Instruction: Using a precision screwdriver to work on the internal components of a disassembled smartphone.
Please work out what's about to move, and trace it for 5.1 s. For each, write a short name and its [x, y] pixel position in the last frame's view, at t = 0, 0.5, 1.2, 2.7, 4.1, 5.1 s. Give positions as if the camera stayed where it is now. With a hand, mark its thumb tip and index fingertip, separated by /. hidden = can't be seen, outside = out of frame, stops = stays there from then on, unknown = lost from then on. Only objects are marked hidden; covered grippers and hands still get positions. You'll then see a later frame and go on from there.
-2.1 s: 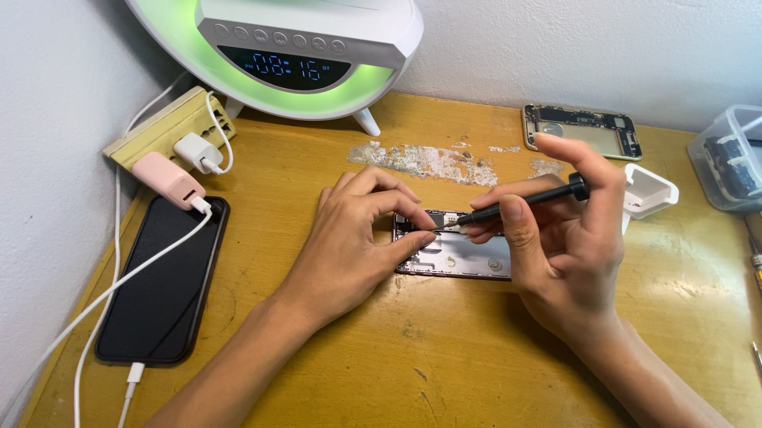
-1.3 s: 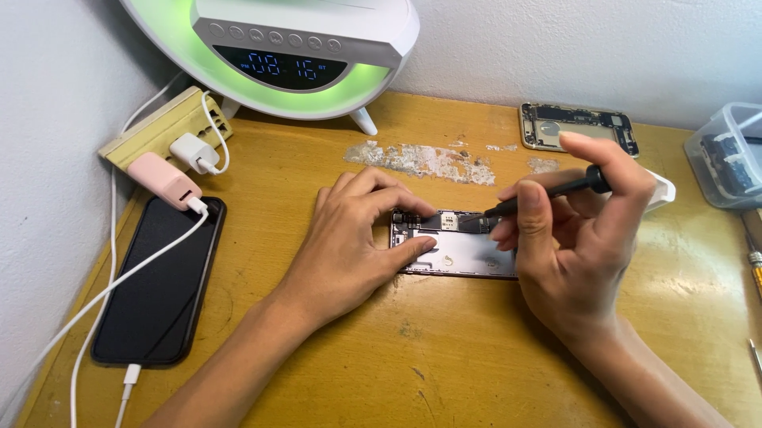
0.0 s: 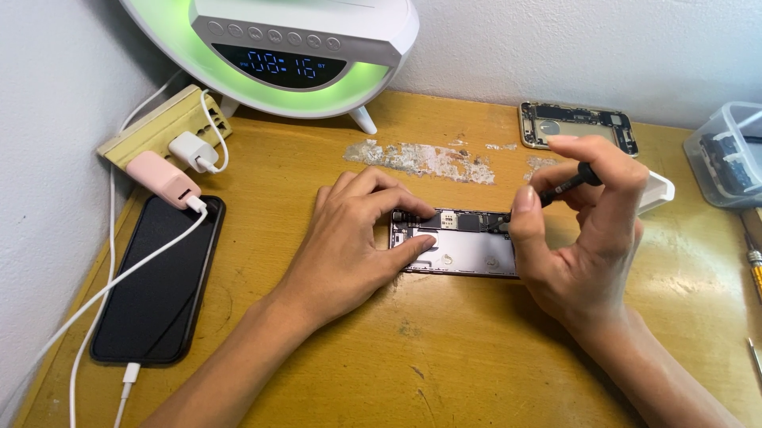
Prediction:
black precision screwdriver: [550, 194] [539, 195] [539, 194] [542, 197] [604, 211] [589, 206]
right hand: [531, 188]/[560, 147] [508, 184]/[542, 160] [511, 192]/[541, 154] [518, 189]/[552, 166] [568, 201]/[650, 156] [553, 206]/[628, 154]

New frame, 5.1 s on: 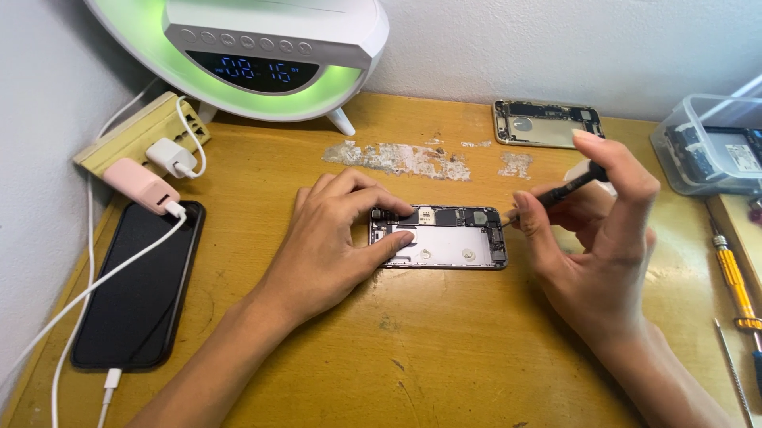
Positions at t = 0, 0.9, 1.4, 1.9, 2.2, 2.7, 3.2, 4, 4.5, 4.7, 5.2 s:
black precision screwdriver: [552, 196] [555, 196] [551, 194] [550, 195] [551, 199] [583, 201] [569, 209] [561, 215] stops
right hand: [521, 198]/[585, 145] [527, 202]/[583, 145] [529, 210]/[571, 138] [524, 204]/[574, 142] [516, 207]/[578, 146] [551, 193]/[636, 140] [534, 200]/[608, 150] [522, 206]/[597, 166] [524, 208]/[588, 173] [528, 210]/[592, 172] [530, 214]/[588, 173]

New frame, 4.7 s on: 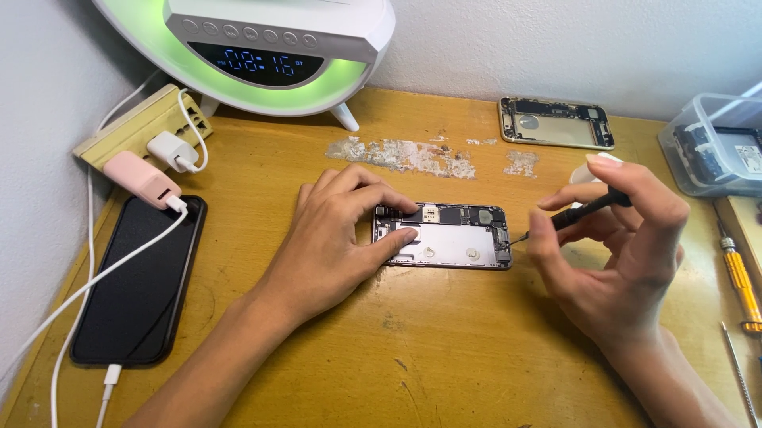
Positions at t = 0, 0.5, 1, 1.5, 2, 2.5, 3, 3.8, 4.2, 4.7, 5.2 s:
black precision screwdriver: [570, 216] [568, 218] [570, 217] [572, 216] [574, 214] [581, 214] [564, 214] [590, 211] [604, 195] stops
left hand: [414, 236]/[413, 215] [413, 237]/[413, 215] [413, 237]/[413, 216] [413, 236]/[413, 215] [414, 237]/[414, 215] [415, 237]/[414, 215] [414, 237]/[413, 215] [419, 241]/[415, 216] [498, 253]/[492, 235] [515, 248]/[500, 241] [511, 235]/[507, 235]
right hand: [536, 210]/[604, 171] [538, 213]/[599, 172] [537, 212]/[604, 171] [548, 211]/[607, 167] [557, 218]/[611, 167] [559, 211]/[620, 163] [539, 216]/[589, 169] [551, 203]/[635, 162] [578, 181]/[651, 144] stops

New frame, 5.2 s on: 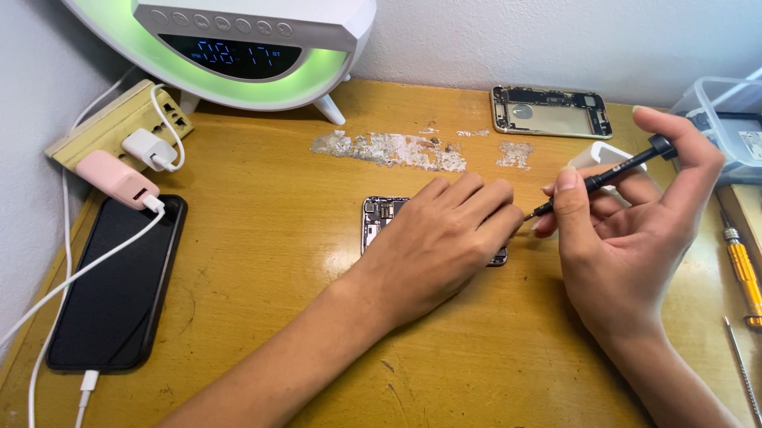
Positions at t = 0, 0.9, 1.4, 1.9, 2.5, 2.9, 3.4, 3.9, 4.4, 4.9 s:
black precision screwdriver: [593, 183] [588, 186] [562, 206] [556, 211] [562, 207] [564, 205] [580, 198] [588, 187] [566, 189] [546, 196]
left hand: [500, 227]/[496, 228] [481, 233]/[488, 236] [464, 235]/[489, 226] [468, 235]/[491, 233] [473, 229]/[492, 229] [472, 229]/[491, 230] [499, 252]/[493, 232] [493, 216]/[484, 213] [494, 199]/[476, 204] [490, 201]/[477, 204]
right hand: [564, 168]/[641, 126] [559, 172]/[635, 127] [518, 195]/[602, 149] [544, 221]/[587, 166] [543, 206]/[598, 154] [536, 201]/[603, 149] [551, 189]/[629, 141] [554, 175]/[642, 128] [528, 187]/[601, 132] [511, 200]/[573, 148]

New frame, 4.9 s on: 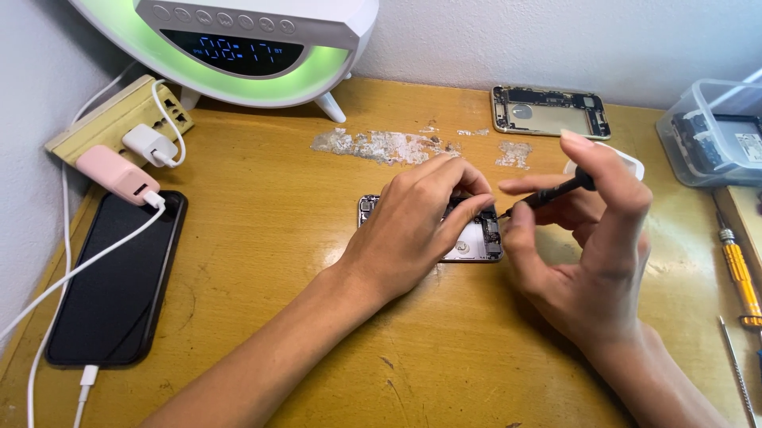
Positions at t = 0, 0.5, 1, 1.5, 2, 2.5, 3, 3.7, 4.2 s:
black precision screwdriver: [547, 196] [552, 196] [560, 191] [558, 191] [569, 188] [600, 173] [618, 165] [602, 171] [575, 194]
left hand: [491, 200]/[478, 204] [504, 169]/[499, 176] [525, 157]/[514, 157] [506, 237]/[485, 208] [512, 239]/[490, 211] [509, 217]/[500, 211] [510, 161]/[501, 163] [512, 153]/[511, 152] [482, 176]/[476, 180]
right hand: [511, 200]/[575, 148] [519, 192]/[586, 148] [532, 190]/[593, 141] [533, 195]/[592, 137] [538, 185]/[606, 127] [572, 158]/[655, 117] [598, 147]/[681, 116] [580, 155]/[664, 111] [549, 178]/[608, 132]

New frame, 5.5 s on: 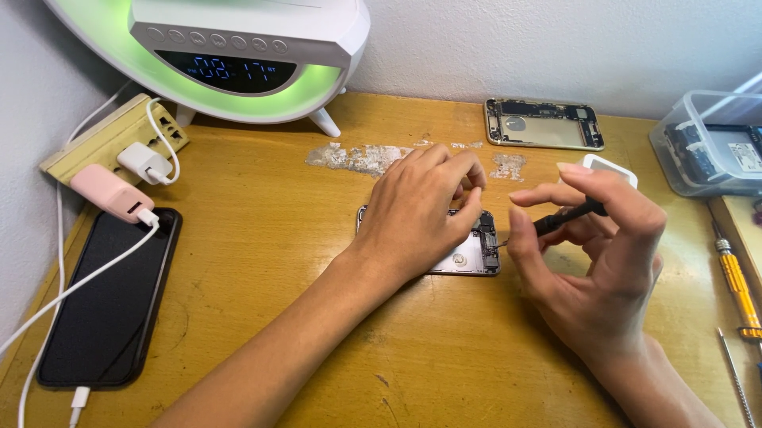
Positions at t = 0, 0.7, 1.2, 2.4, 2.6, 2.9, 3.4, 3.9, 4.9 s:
black precision screwdriver: [552, 221] [555, 219] [596, 187] [598, 180] [579, 194] [573, 202] [565, 202] [556, 206] [554, 210]
left hand: [473, 192]/[471, 189] [472, 193]/[471, 189] [492, 217]/[495, 198] [504, 170]/[493, 174] [507, 170]/[493, 172] [514, 165]/[494, 173] [512, 272]/[489, 227] [516, 282]/[487, 235] [515, 284]/[488, 235]
right hand: [517, 213]/[576, 179] [540, 222]/[587, 163] [575, 170]/[658, 133] [574, 164]/[652, 132] [552, 182]/[624, 141] [543, 190]/[608, 149] [530, 196]/[601, 153] [516, 206]/[591, 152] [520, 208]/[592, 152]

